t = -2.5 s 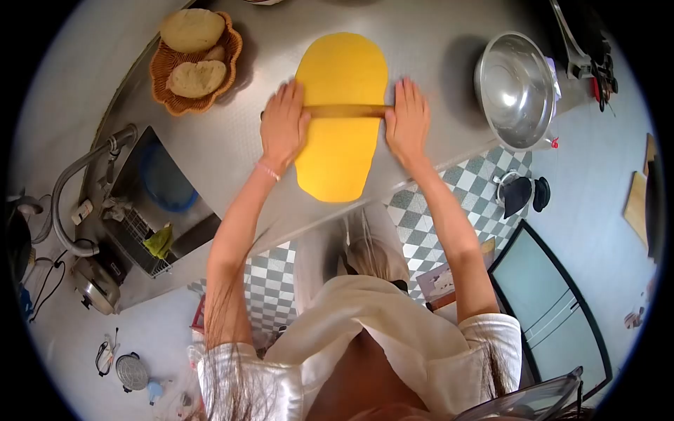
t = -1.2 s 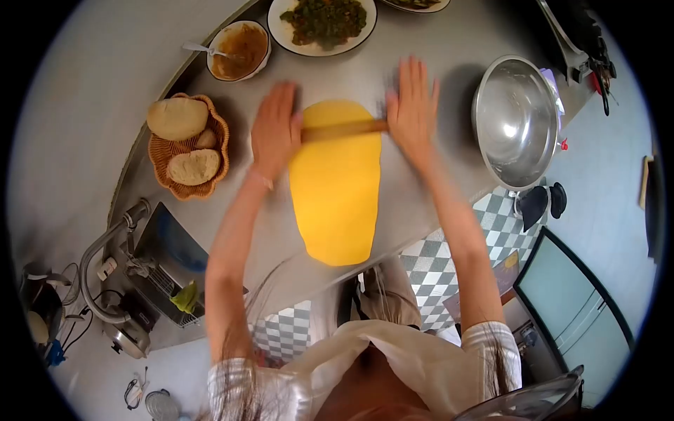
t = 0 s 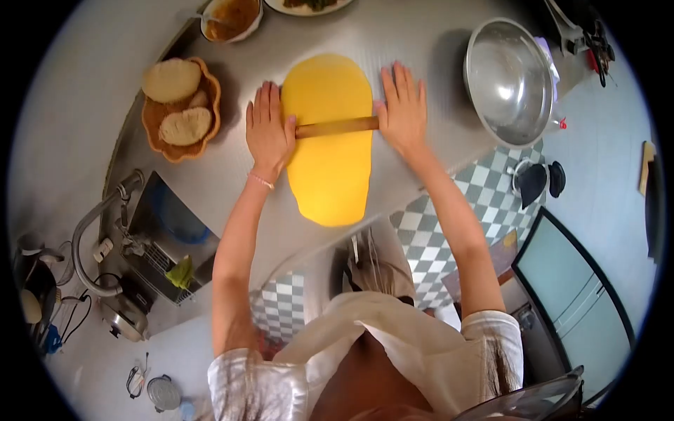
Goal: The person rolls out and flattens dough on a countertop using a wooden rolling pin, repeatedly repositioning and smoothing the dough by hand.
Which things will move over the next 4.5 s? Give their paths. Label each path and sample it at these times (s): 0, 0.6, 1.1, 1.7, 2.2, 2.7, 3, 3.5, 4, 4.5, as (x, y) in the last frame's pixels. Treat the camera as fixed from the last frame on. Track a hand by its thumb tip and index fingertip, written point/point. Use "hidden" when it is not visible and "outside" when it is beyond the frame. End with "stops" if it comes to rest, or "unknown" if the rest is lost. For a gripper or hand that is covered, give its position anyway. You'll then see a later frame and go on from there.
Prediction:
wooden rolling pin: (336, 127) (343, 192) (345, 205) (348, 229) (345, 176) (341, 220) (336, 174) (332, 176) (327, 182) (302, 175)
left hand: (289, 114)/(274, 88) (305, 197)/(293, 170) (302, 202)/(297, 176) (320, 236)/(322, 216) (307, 147)/(291, 119) (300, 231)/(301, 214) (294, 182)/(286, 159) (297, 203)/(289, 174) (289, 201)/(284, 180) (279, 194)/(258, 173)
right hand: (376, 99)/(388, 71) (380, 186)/(390, 159) (383, 200)/(395, 176) (382, 227)/(386, 211) (384, 140)/(400, 114) (380, 225)/(381, 211) (376, 177)/(381, 155) (370, 191)/(379, 161) (379, 184)/(376, 166) (338, 154)/(335, 121)

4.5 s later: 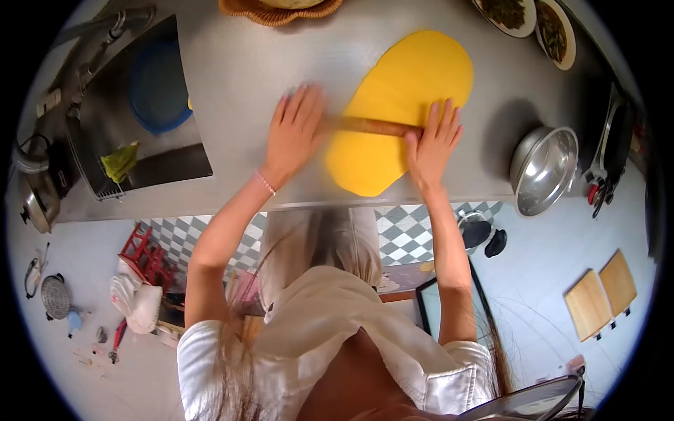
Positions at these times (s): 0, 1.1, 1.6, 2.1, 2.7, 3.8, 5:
wooden rolling pin: (369, 126) (385, 147) (345, 117) (384, 125) (416, 146) (388, 142) (355, 163)
left hand: (327, 128)/(324, 92) (341, 176)/(339, 156) (316, 144)/(283, 135) (372, 174)/(349, 150) (399, 199)/(398, 176) (329, 116)/(351, 101) (319, 145)/(340, 119)
right hand: (409, 130)/(434, 103) (431, 138)/(423, 122) (365, 79)/(359, 30) (412, 94)/(407, 60) (433, 123)/(427, 96) (409, 170)/(424, 160) (373, 181)/(404, 168)

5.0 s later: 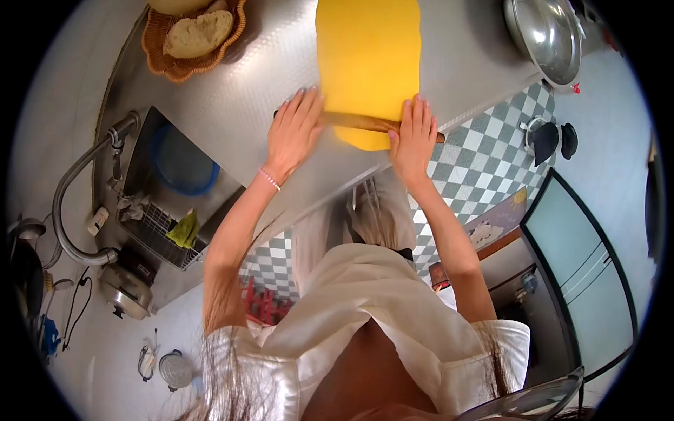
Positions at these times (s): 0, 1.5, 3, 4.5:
wooden rolling pin: (360, 122) (363, 141) (390, 137) (386, 30)
left hand: (319, 126)/(319, 94) (340, 126)/(353, 98) (352, 137)/(355, 106) (323, 3)/outside
right hand: (391, 129)/(408, 101) (404, 156)/(430, 141) (422, 139)/(431, 111) (427, 10)/outside

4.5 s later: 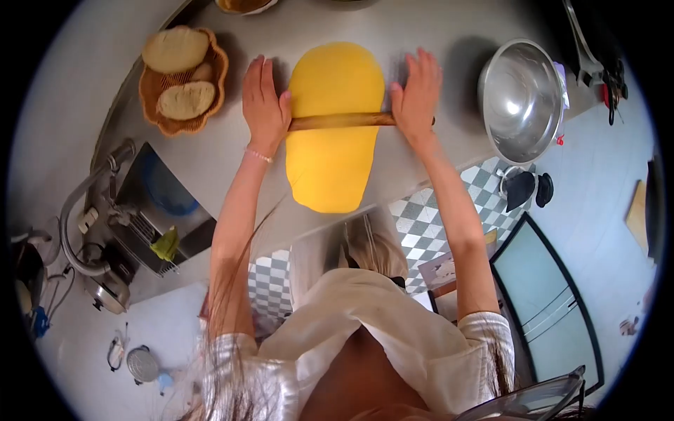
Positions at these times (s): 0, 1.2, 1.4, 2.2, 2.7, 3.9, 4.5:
wooden rolling pin: (342, 120) (326, 82) (333, 95) (336, 60) (343, 58) (375, 65) (359, 113)
left hand: (290, 89)/(271, 61) (286, 63)/(275, 36) (290, 88)/(281, 63) (286, 41)/(273, 31) (295, 49)/(279, 31) (337, 42)/(326, 10) (309, 125)/(311, 103)
right hand: (390, 94)/(405, 65) (371, 53)/(389, 20) (379, 84)/(396, 56) (393, 9)/outside (389, 35)/(413, 12) (413, 38)/(438, 20) (401, 127)/(401, 106)

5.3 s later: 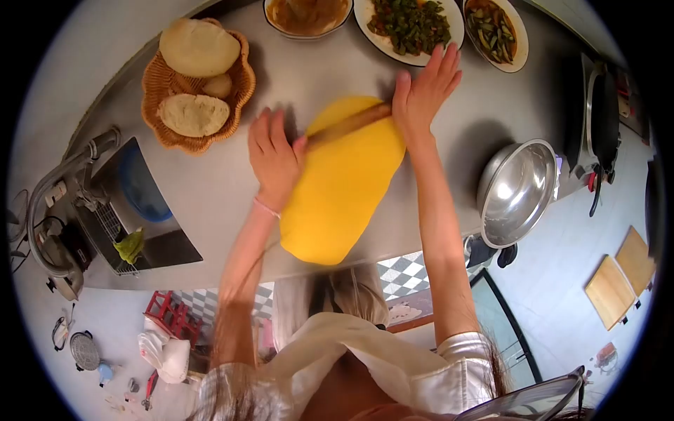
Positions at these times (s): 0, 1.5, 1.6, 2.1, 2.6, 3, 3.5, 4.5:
wooden rolling pin: (350, 124) (355, 167) (355, 174) (335, 212) (358, 184) (340, 223) (328, 255) (312, 276)
left hand: (304, 134)/(278, 111) (307, 160)/(312, 129) (302, 174)/(307, 145) (292, 211)/(300, 186) (329, 131)/(326, 96) (303, 172)/(300, 142) (289, 217)/(286, 190) (266, 276)/(282, 267)
right hand: (400, 69)/(439, 44) (389, 197)/(409, 174) (387, 210)/(405, 188) (365, 229)/(383, 212) (416, 162)/(445, 148) (398, 201)/(424, 186) (377, 238)/(400, 221) (341, 283)/(348, 279)

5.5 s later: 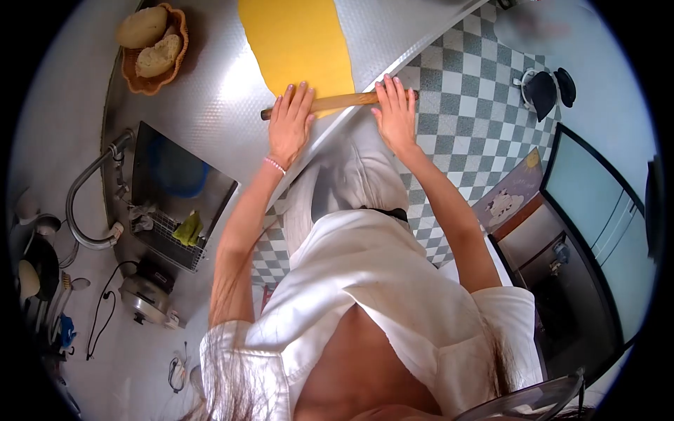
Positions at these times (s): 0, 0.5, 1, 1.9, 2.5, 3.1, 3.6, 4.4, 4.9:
wooden rolling pin: (340, 102) (343, 122) (402, 70) outside outside outside outside outside outside
left hand: (311, 116)/(311, 89) (304, 147)/(317, 125) (316, 132)/(317, 126) (283, 98)/(274, 105) (284, 94)/(282, 103) (287, 92)/(282, 99) (299, 102)/(294, 109) (301, 104)/(300, 111) (303, 103)/(307, 106)
right hand: (372, 111)/(377, 84) (380, 127)/(378, 113) (419, 129)/(425, 113) outside outside outside outside (360, 83)/(359, 85) (334, 119)/(325, 93)

